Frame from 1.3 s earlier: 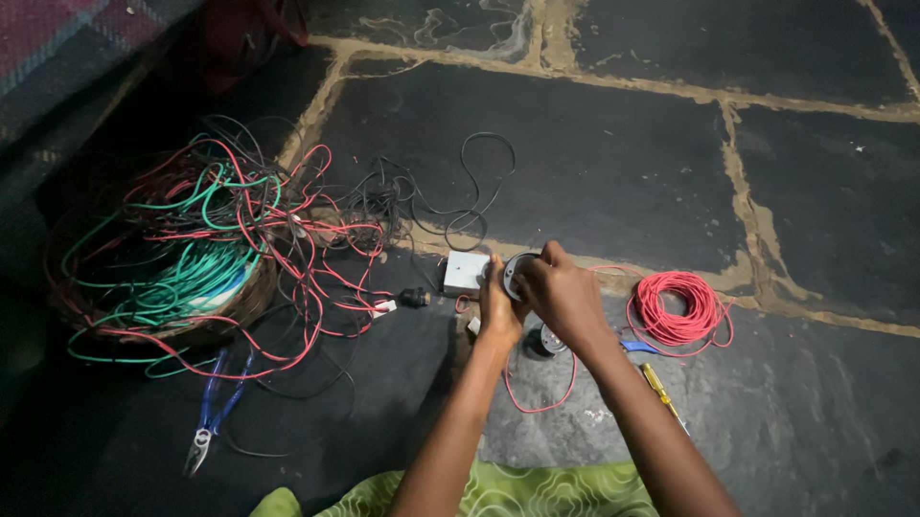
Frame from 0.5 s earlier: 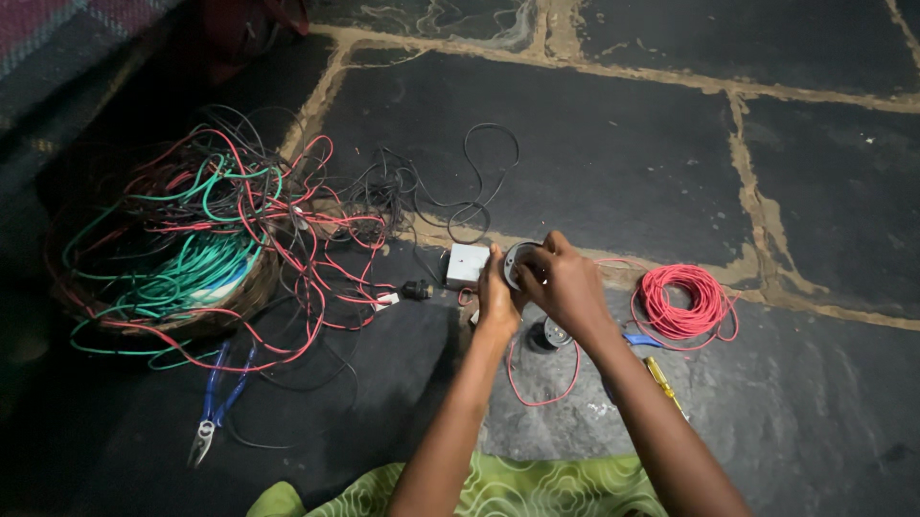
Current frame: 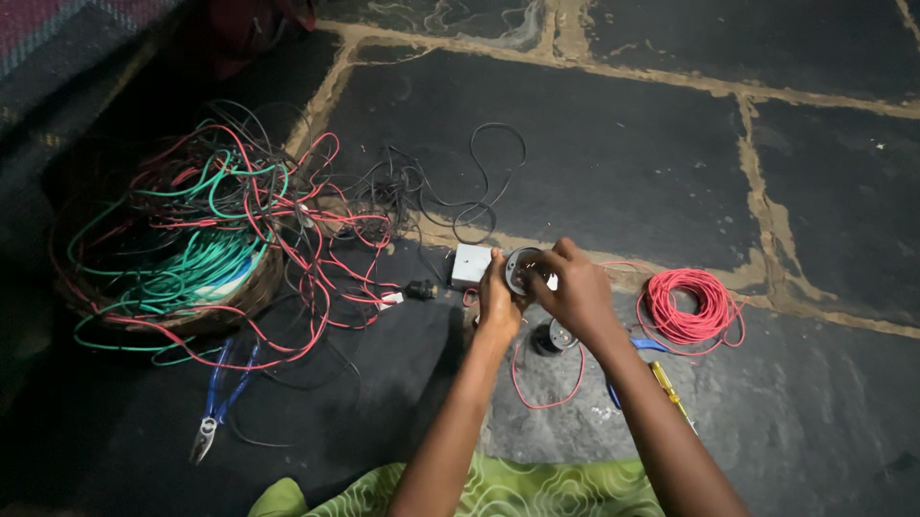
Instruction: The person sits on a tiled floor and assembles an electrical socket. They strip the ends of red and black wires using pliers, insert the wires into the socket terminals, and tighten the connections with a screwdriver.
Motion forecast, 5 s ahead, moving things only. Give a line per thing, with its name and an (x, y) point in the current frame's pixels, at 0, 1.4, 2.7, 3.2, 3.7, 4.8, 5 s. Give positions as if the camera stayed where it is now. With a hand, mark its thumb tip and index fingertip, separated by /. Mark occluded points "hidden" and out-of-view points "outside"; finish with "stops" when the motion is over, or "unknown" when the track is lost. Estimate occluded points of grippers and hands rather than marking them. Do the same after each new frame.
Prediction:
round black socket base: (525, 270) (499, 276) (532, 274) (539, 272) (540, 270) (567, 300) (568, 298)
left hand: (493, 248)/(515, 254) (466, 262)/(492, 271) (493, 249)/(507, 259) (499, 249)/(513, 262) (497, 244)/(514, 259) (579, 259)/(582, 261) (570, 249)/(577, 253)
right hand: (530, 278)/(528, 262) (542, 278)/(545, 271) (544, 282)/(546, 271) (550, 287)/(555, 279) (557, 285)/(562, 278) (609, 265)/(613, 242) (609, 264)/(617, 258)

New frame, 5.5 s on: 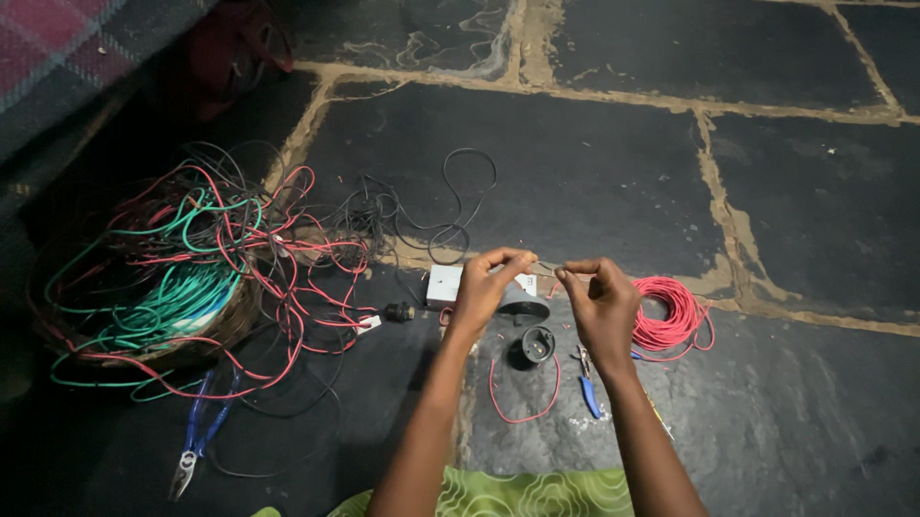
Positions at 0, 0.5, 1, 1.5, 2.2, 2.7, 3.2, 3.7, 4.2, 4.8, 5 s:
round black socket base: (523, 306) (521, 312) (533, 312) (527, 315) (530, 308) (526, 303) (530, 327) (532, 306) (563, 298) (551, 299) (551, 299)
short black wire piece: (546, 267) (551, 277) (556, 267) (556, 271) (557, 264) (549, 262) (553, 290) (549, 268) (509, 271) (515, 277) (522, 284)
yellow tester screwdriver: hidden (587, 340) hidden hidden hidden (589, 323) (586, 313) stops
left hand: (526, 258)/(535, 262) (530, 269)/(535, 273) (545, 268)/(542, 261) (541, 276)/(544, 271) (540, 268)/(545, 261) (529, 266)/(533, 263) (532, 287)/(537, 285) (528, 275)/(529, 269) (497, 267)/(501, 266) (511, 278)/(514, 262) (515, 277)/(513, 262)
right hand: (562, 271)/(570, 269) (571, 265)/(578, 266) (565, 269)/(576, 271) (568, 273)/(573, 270) (569, 272)/(576, 270) (586, 274)/(591, 265) (604, 270)/(604, 276) (542, 303)/(544, 289) (570, 303)/(577, 305) (567, 368)/(592, 327) (577, 412)/(594, 338)

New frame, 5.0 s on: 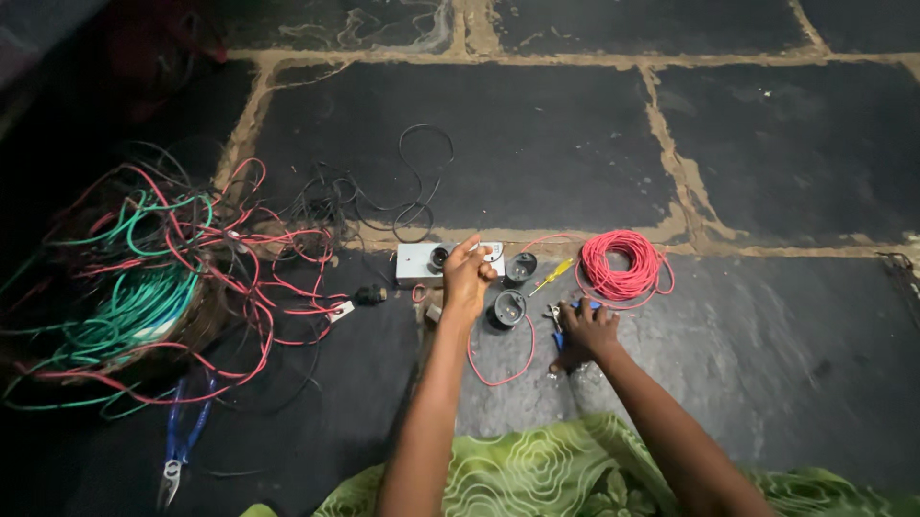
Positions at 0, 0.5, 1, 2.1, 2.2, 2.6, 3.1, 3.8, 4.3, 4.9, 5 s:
short black wire piece: (489, 256) (483, 262) (475, 246) (494, 198) (495, 196) (494, 195) (498, 185) (523, 214) (506, 184) (519, 207) (517, 207)
blue-handled wire stripper: (562, 325) (561, 338) (575, 249) (524, 194) (524, 192) (526, 192) (532, 193) (561, 190) (540, 205) (562, 195) (559, 197)
left hand: (481, 249)/(478, 235) (479, 249)/(481, 244) (470, 236)/(476, 232) (494, 200)/(502, 202) (492, 200)/(503, 200) (493, 198)/(504, 199) (489, 193)/(492, 191) (513, 213)/(524, 218) (485, 204)/(494, 175) (507, 201)/(520, 225) (508, 201)/(519, 224)
right hand: (554, 372)/(563, 301) (567, 372)/(574, 307) (575, 263)/(567, 248) (537, 240)/(540, 178) (536, 238)/(541, 177) (541, 235)/(546, 175) (546, 241)/(550, 190) (573, 210)/(575, 163) (549, 254)/(533, 229) (568, 228)/(562, 178) (566, 236)/(557, 185)

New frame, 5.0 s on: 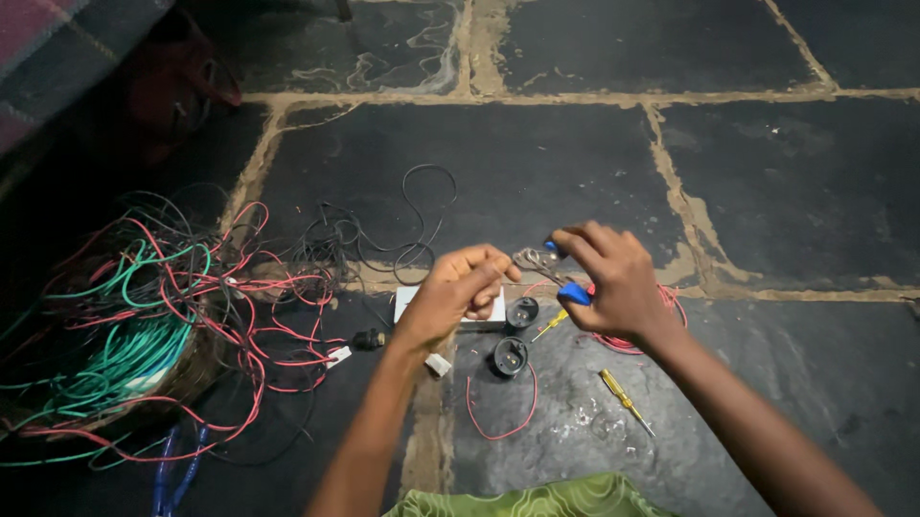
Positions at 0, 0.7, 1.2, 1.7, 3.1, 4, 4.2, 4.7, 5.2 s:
short black wire piece: (513, 263) (492, 237) (510, 245) (507, 249) (514, 251) (510, 268) (511, 267) (512, 243) (532, 273)
blue-handled wire stripper: (551, 269) (557, 265) (543, 272) (549, 273) (561, 262) (564, 272) (563, 270) (556, 280) (579, 256)
left hand: (503, 258)/(515, 280) (482, 244)/(488, 245) (504, 258)/(502, 257) (506, 263)/(498, 263) (502, 260)/(504, 252) (502, 274)/(523, 284) (501, 273)/(513, 273) (503, 259)/(501, 238) (530, 276)/(541, 279)
right hand: (567, 291)/(555, 239) (560, 301)/(547, 253) (554, 315)/(548, 245) (563, 309)/(564, 236) (583, 292)/(577, 222) (586, 300)/(579, 233) (583, 290)/(576, 233) (572, 324)/(562, 274) (605, 265)/(594, 213)

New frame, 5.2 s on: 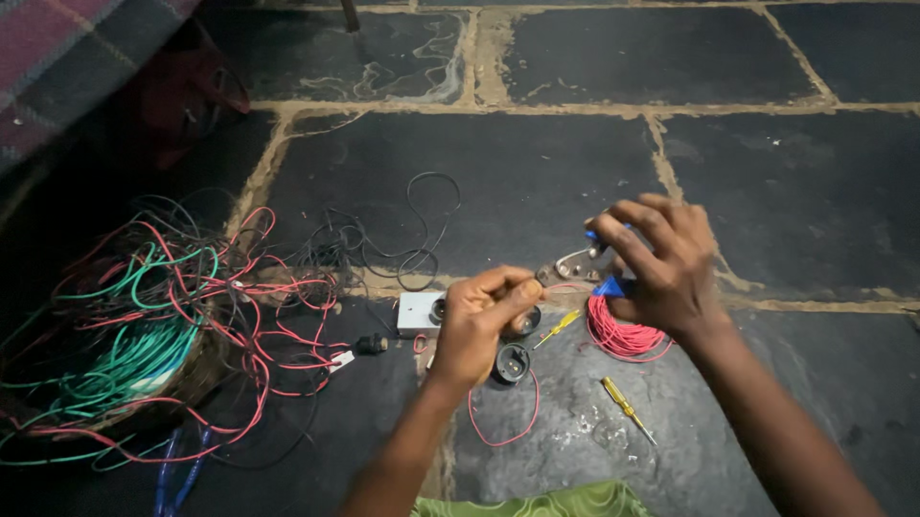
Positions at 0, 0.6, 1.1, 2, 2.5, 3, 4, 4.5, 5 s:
short black wire piece: (538, 281) (528, 278) (519, 277) (518, 271) (517, 271) (522, 258) (524, 279) (522, 276) (516, 269)
blue-handled wire stripper: (584, 266) (568, 289) (565, 282) (567, 281) (572, 288) (566, 281) stops
left hand: (535, 285)/(547, 288) (520, 290)/(538, 296) (518, 284)/(529, 275) (514, 283)/(518, 273) (504, 290)/(509, 273) (508, 271)/(510, 257) (523, 287)/(528, 283) (515, 290)/(513, 276) (514, 282)/(512, 263)
right hand: (609, 274)/(599, 223) (573, 317)/(547, 251) (587, 313)/(570, 242) (594, 304)/(585, 244) (591, 302)/(591, 249) (585, 297)/(588, 244) (589, 315)/(571, 242) (594, 309)/(593, 250) (596, 300)/(594, 255)

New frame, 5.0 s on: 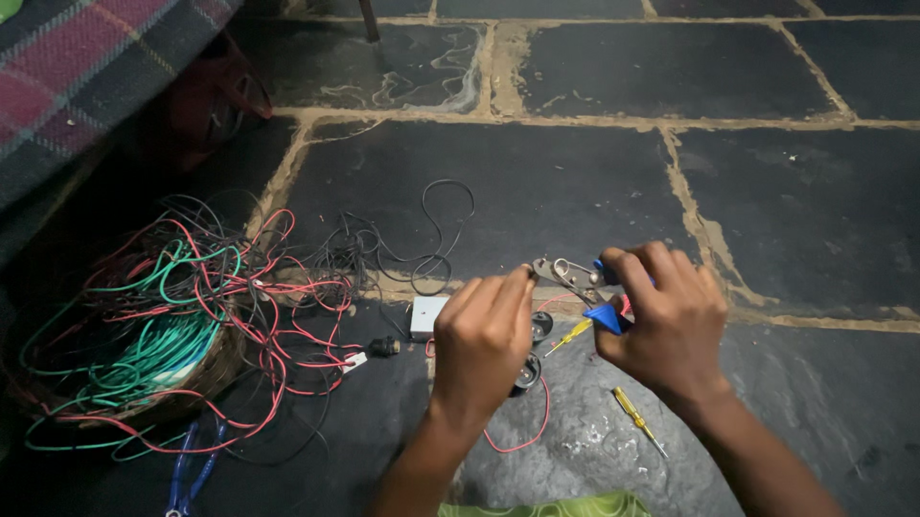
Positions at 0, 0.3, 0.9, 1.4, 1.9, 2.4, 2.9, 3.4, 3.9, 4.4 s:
short black wire piece: (530, 271) (529, 275) (529, 299) (530, 282) (533, 278) (531, 278) (529, 281) stops
blue-handled wire stripper: (581, 284) (577, 288) (586, 290) (576, 291) (576, 293) (576, 294) (575, 295) (570, 301) stops
left hand: (529, 284)/(527, 265) (523, 291)/(524, 271) (524, 299)/(546, 301) (530, 289)/(526, 279) (524, 289)/(526, 275) (525, 289)/(522, 277) (531, 292)/(540, 294) (524, 292)/(519, 286) stops
right hand: (609, 304)/(608, 260) (599, 321)/(597, 252) (614, 314)/(605, 264) (598, 322)/(595, 255) (593, 328)/(590, 257) (591, 321)/(596, 266) (596, 319)/(593, 270) (581, 335)/(583, 275) (591, 322)/(587, 285) (583, 332)/(587, 260)

